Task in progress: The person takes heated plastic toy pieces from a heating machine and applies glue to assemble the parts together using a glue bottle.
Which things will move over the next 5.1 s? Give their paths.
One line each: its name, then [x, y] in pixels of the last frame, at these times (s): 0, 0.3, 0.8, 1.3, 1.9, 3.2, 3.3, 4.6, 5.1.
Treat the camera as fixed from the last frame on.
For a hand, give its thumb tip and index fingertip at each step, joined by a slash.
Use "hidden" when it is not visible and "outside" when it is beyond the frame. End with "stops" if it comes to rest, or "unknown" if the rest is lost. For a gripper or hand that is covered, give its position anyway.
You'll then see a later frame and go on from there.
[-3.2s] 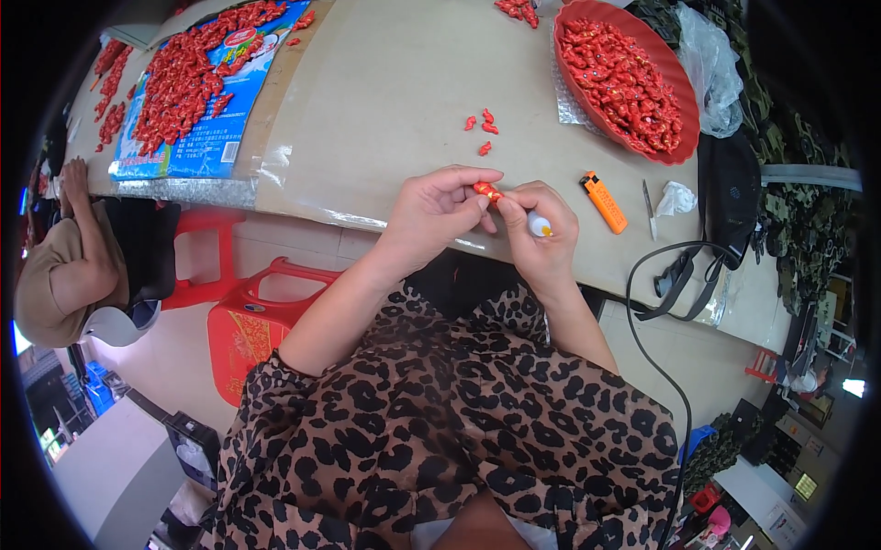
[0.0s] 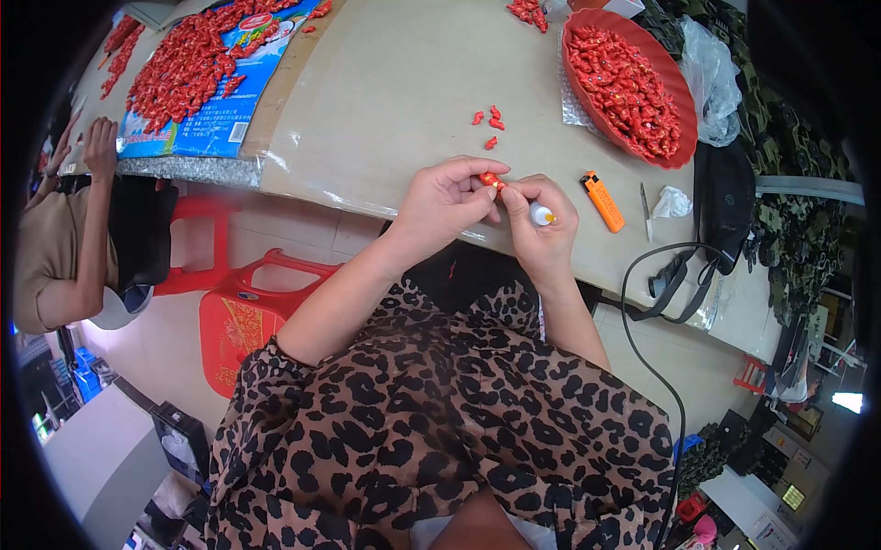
small red plastic toy: [493, 183] [501, 187] [509, 201] [506, 194] [515, 169] [501, 170] stops
white glue bottle with yellow nozzle: [541, 214] [547, 221] [554, 237] [552, 231] [566, 205] hidden hidden hidden [550, 169]
left hand: [494, 192]/[509, 173] [495, 188]/[514, 176] [506, 202]/[524, 192] [505, 199]/[521, 188] [510, 176]/[525, 150] [509, 179]/[518, 162] stops
right hand: [506, 191]/[511, 195] [514, 195]/[518, 197] [519, 211]/[526, 211] [515, 206]/[523, 205] [529, 185]/[532, 170] unknown

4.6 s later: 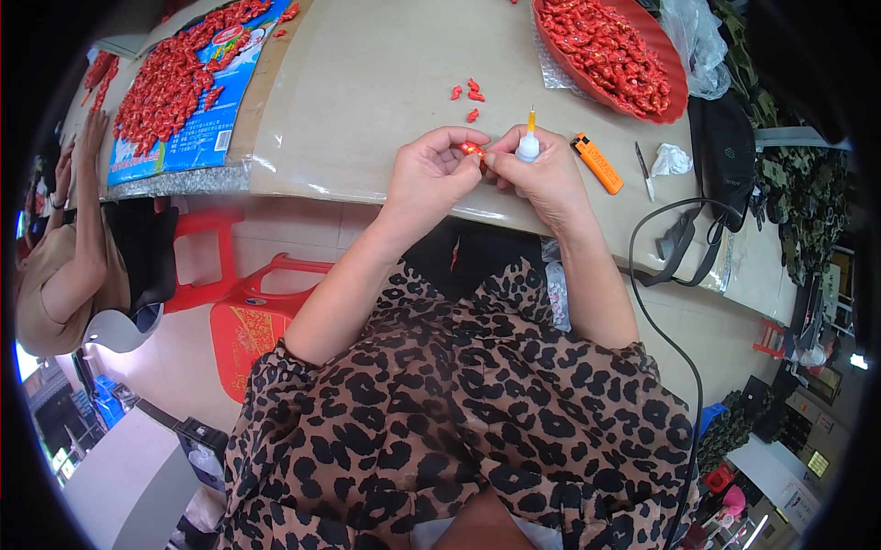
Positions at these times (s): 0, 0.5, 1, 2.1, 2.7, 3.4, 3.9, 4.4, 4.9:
small red plastic toy: [471, 150] [469, 147] [473, 151] [468, 145] [487, 133] [480, 141] [481, 134] [496, 122] [500, 119]
white glue bottle with yellow nozzle: hidden [526, 147] [528, 151] hidden [540, 131] [531, 139] [534, 134] [557, 128] [559, 125]

